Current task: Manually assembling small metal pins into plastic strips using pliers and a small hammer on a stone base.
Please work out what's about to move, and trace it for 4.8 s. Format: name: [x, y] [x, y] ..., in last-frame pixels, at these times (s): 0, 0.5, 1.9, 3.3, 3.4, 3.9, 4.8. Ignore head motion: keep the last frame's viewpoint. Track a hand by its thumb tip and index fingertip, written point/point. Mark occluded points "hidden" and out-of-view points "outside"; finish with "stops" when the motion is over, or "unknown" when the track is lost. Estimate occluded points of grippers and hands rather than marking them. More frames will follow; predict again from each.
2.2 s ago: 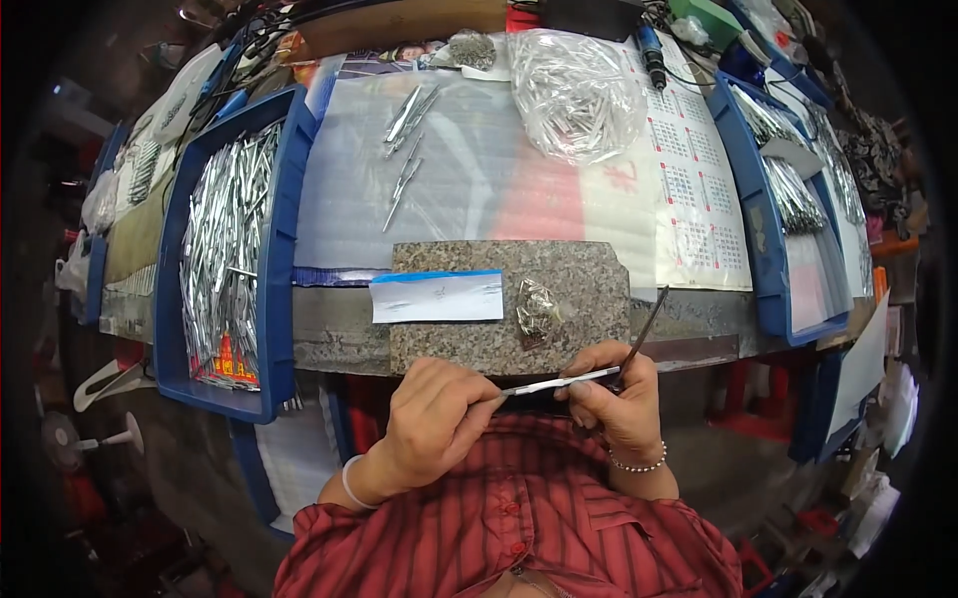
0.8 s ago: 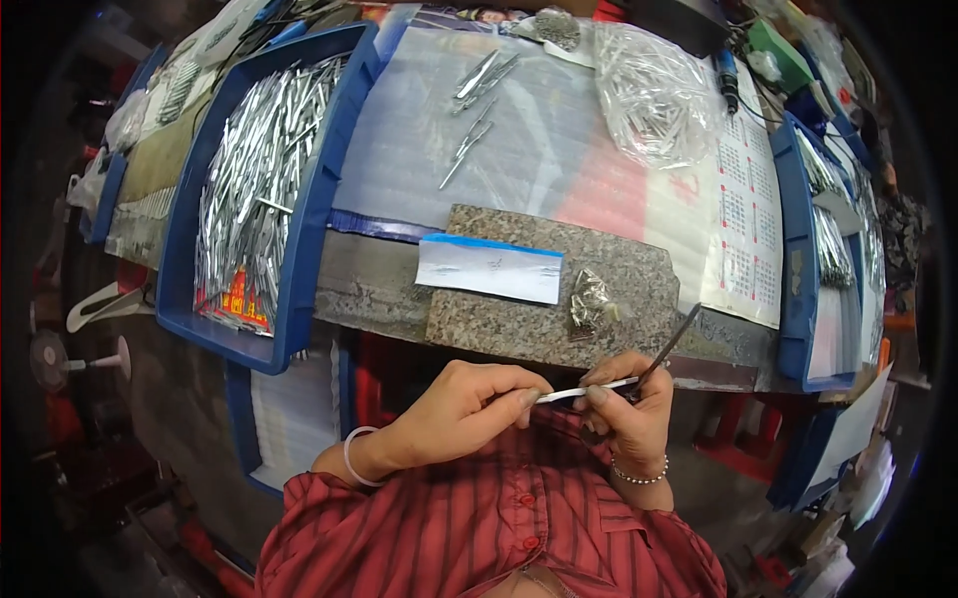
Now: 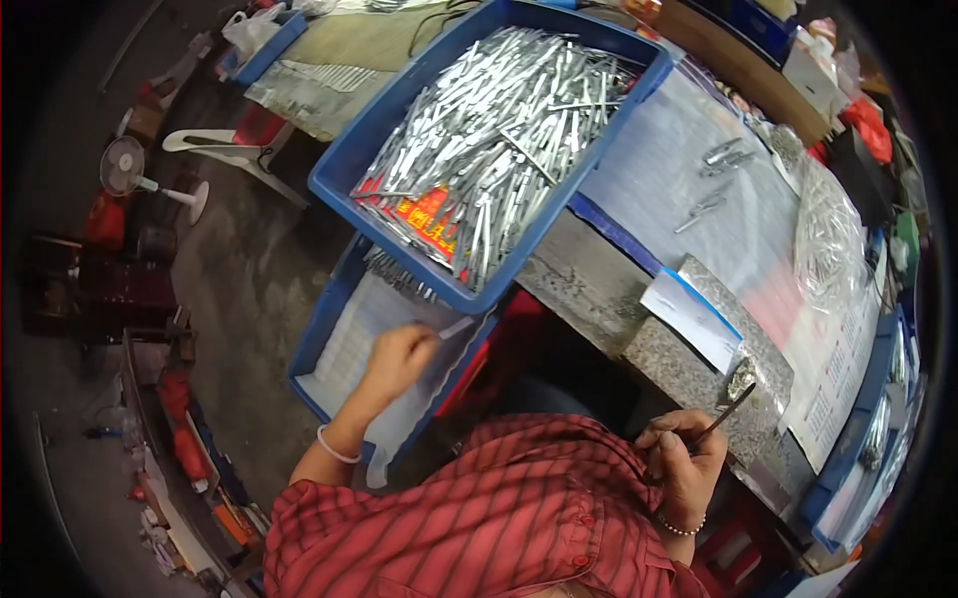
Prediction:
small hammer with thin dark handle: [709, 429] [692, 431] hidden hidden [751, 439] [761, 458] [709, 456]
left hand: [436, 344]/[437, 341] [405, 260]/[401, 262] [669, 196]/[669, 181] [677, 369]/[669, 350] [660, 415]/[658, 400] [654, 419]/[653, 411] [636, 385]/[639, 379]
right hand: [663, 433]/[660, 425] [643, 440]/[639, 435] [645, 462]/[637, 447] [701, 447]/[701, 427] [717, 449]/[721, 431] [718, 480]/[712, 472] [653, 490]/[656, 475]

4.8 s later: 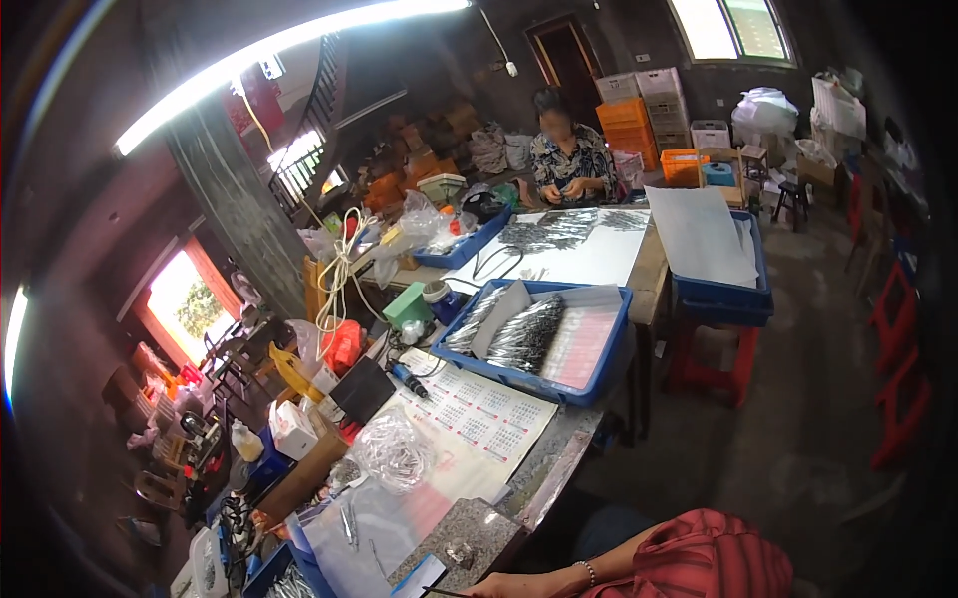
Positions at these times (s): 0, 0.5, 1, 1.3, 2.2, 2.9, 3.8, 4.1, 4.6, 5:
small hammer with thin dark handle: [454, 594] [477, 554] [478, 532] [463, 510] [431, 456] [406, 468] [478, 550] [492, 561] [496, 547] [495, 554]
slim metal pin: hidden hidden hidden hidden outside outside [466, 591] [469, 592] [464, 588] [461, 588]
left hand: outside outside outside outside/[454, 595] outside outside [450, 591]/[446, 580] [458, 591]/[458, 582] [441, 590]/[449, 578] [440, 591]/[450, 579]
right hand: outside [475, 573]/[481, 580] [468, 559]/[463, 563] [404, 564]/[394, 575] [426, 479]/[427, 476] [416, 466]/[420, 466] [484, 564]/[481, 558] [490, 583]/[478, 574] [485, 570]/[472, 569] [484, 576]/[466, 572]

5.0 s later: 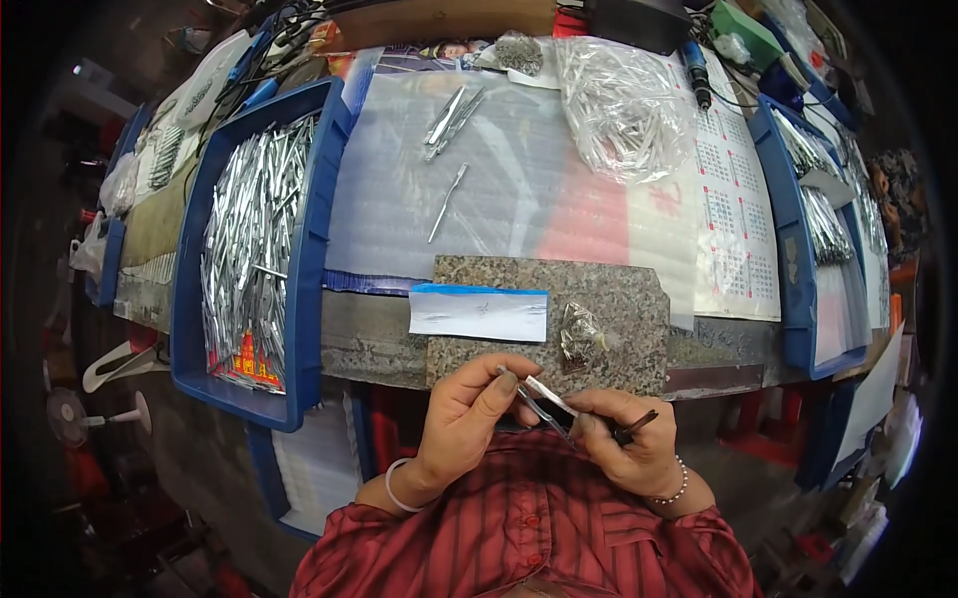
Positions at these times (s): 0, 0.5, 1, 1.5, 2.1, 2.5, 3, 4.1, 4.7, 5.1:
small hammer with thin dark handle: [632, 429] [612, 454] [557, 477] [615, 505] [698, 537] [783, 558] hidden [692, 413] [530, 332] [661, 302]
slim metal pin: [534, 405] [529, 405] [520, 405] [492, 437] [471, 434] [446, 388] [424, 355] [442, 326] [442, 329] [424, 327]
clear plastic sleeve: [549, 396] [535, 401] [522, 407] [497, 438] [474, 409] [455, 384] [432, 350] [448, 323] [447, 327] [428, 324]
left hand: [505, 378]/[531, 366] [499, 377]/[531, 366] [498, 380]/[518, 378] [482, 433]/[496, 437] [458, 437]/[470, 440] [421, 398]/[438, 396] [399, 372]/[414, 366] [402, 346]/[414, 347] [408, 345]/[416, 346] [396, 346]/[406, 344]
right hand: [578, 422]/[570, 399] [575, 424]/[564, 409] [544, 447]/[529, 417] [536, 471]/[542, 454] [513, 466]/[513, 443] [748, 595]/[729, 571] unknown

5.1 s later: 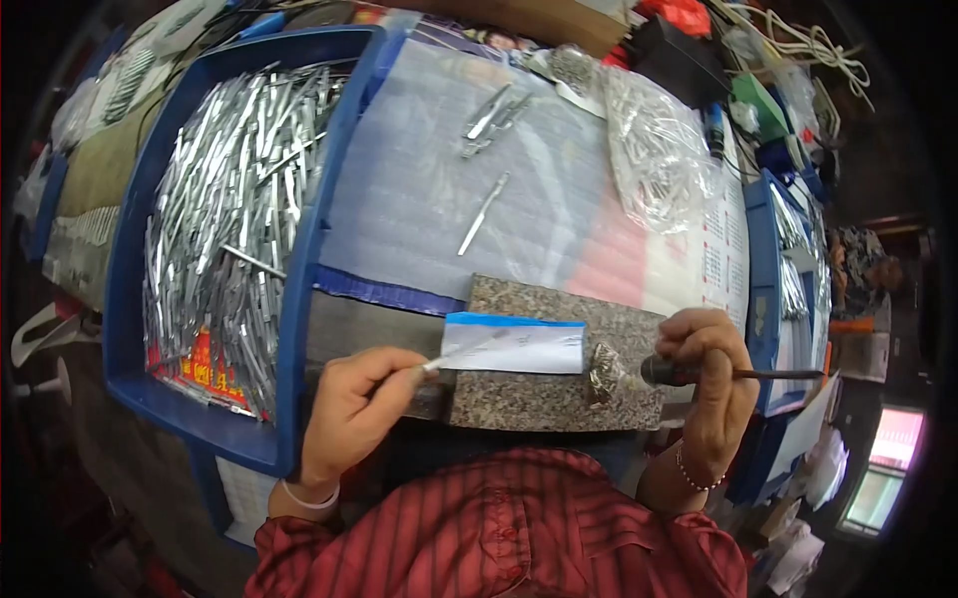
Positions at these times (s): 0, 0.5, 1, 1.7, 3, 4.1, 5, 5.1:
small hammer with thin dark handle: [724, 374] [637, 364] [645, 333] [644, 352] [715, 453] [684, 413] [590, 406] [602, 397]
slim metal pin: [446, 356] [473, 319] [532, 331] [534, 348] [560, 380] [544, 376] hidden hidden
clear plastic sleeve: [451, 353] [480, 315] [537, 328] [539, 345] [569, 380] [549, 377] hidden hidden
white paper with blue tape edge: [513, 344] [537, 349] [565, 351] [574, 361] [561, 358] stops
small clear bag of metal bits: [606, 371] [618, 365] [627, 337] [628, 360] stops
left hand: [412, 375]/[421, 372] [442, 339]/[455, 337] [497, 355]/[507, 346] [498, 368]/[509, 355] [512, 402]/[535, 369] [495, 390]/[504, 372] stops
right hand: [713, 347]/[680, 354] [623, 382]/[635, 374] [634, 352]/[644, 342] [634, 373]/[644, 357] [672, 460]/[691, 421] [672, 394]/[623, 380] [536, 399]/[541, 377] [547, 394]/[550, 373]

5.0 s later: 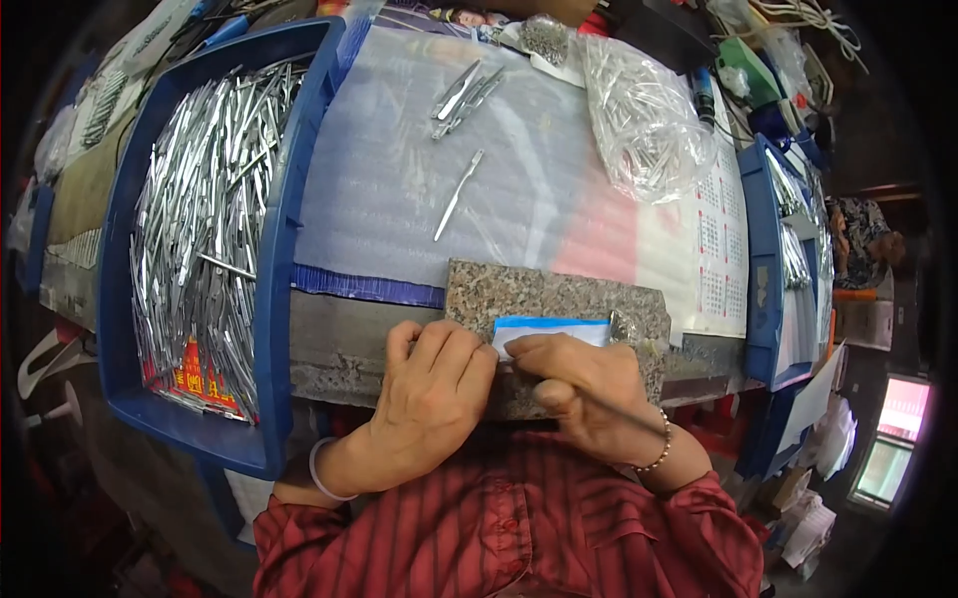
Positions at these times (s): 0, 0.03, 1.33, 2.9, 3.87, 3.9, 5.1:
small hammer with thin dark handle: [584, 395] [596, 385] [679, 402] [596, 425] [579, 418] [592, 415] [618, 385]
slim metal pin: hidden hidden [548, 400] [501, 462] [481, 459] [489, 456] [519, 355]
clear plastic sleeve: hidden hidden [555, 398] [505, 461] [487, 457] [493, 455] [524, 355]
left hand: [478, 380]/[488, 355] [478, 379]/[487, 355] [469, 419]/[481, 411] [458, 474]/[471, 461] [436, 481]/[438, 465] [439, 476]/[441, 463] [498, 374]/[504, 350]
right hand: [525, 389]/[530, 366] [536, 383]/[539, 360] [656, 398]/[631, 382] [549, 452]/[542, 443] [531, 438]/[525, 430] [545, 433]/[538, 425] [585, 379]/[561, 339]

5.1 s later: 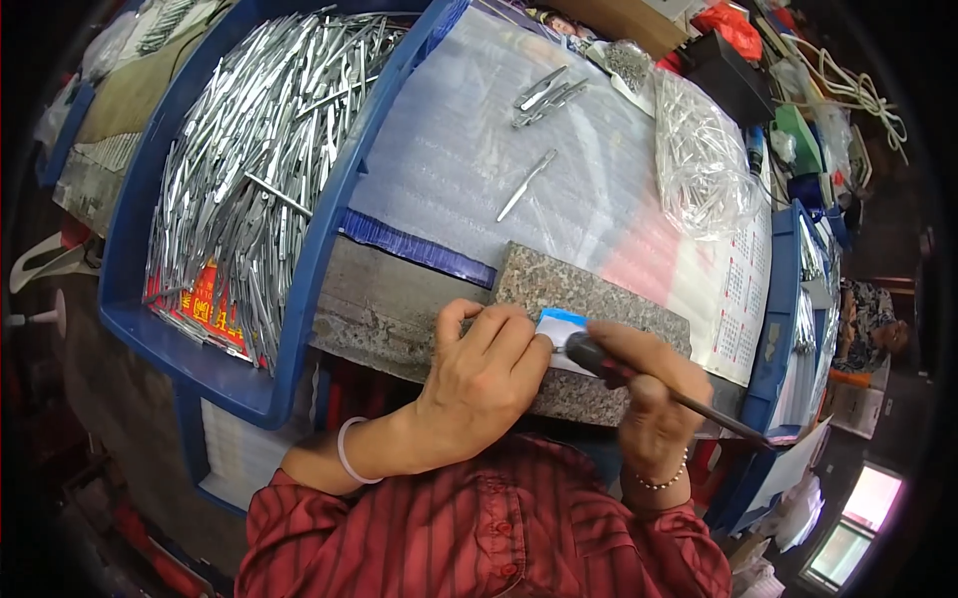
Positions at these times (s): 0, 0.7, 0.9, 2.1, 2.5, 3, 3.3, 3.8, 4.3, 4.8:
small hammer with thin dark handle: [659, 389] [696, 460] [619, 477] [609, 477] [588, 464] [584, 462] [625, 421] [609, 441] [749, 261] [667, 196]
slim metal pin: [555, 350] [356, 442] [246, 382] hidden hidden hidden hidden hidden hidden hidden
slim metal pin: [525, 185] [525, 185] [525, 185] [525, 185] [525, 185] [460, 168] [534, 276] [581, 457] [568, 454] hidden
clear plastic sleeve: [560, 350] [363, 439] [248, 376] hidden hidden hidden hidden hidden hidden hidden
left hand: [530, 365]/[542, 342] [319, 462]/[315, 459] [242, 400]/[240, 399] unknown
right hand: [635, 376]/[608, 338] [703, 464]/[646, 446] [595, 472]/[569, 453] [578, 483]/[573, 467] [576, 477]/[567, 459] [585, 489]/[571, 474] [611, 451]/[594, 431] [588, 476]/[571, 460] [730, 276]/[729, 271] [670, 206]/[668, 204]

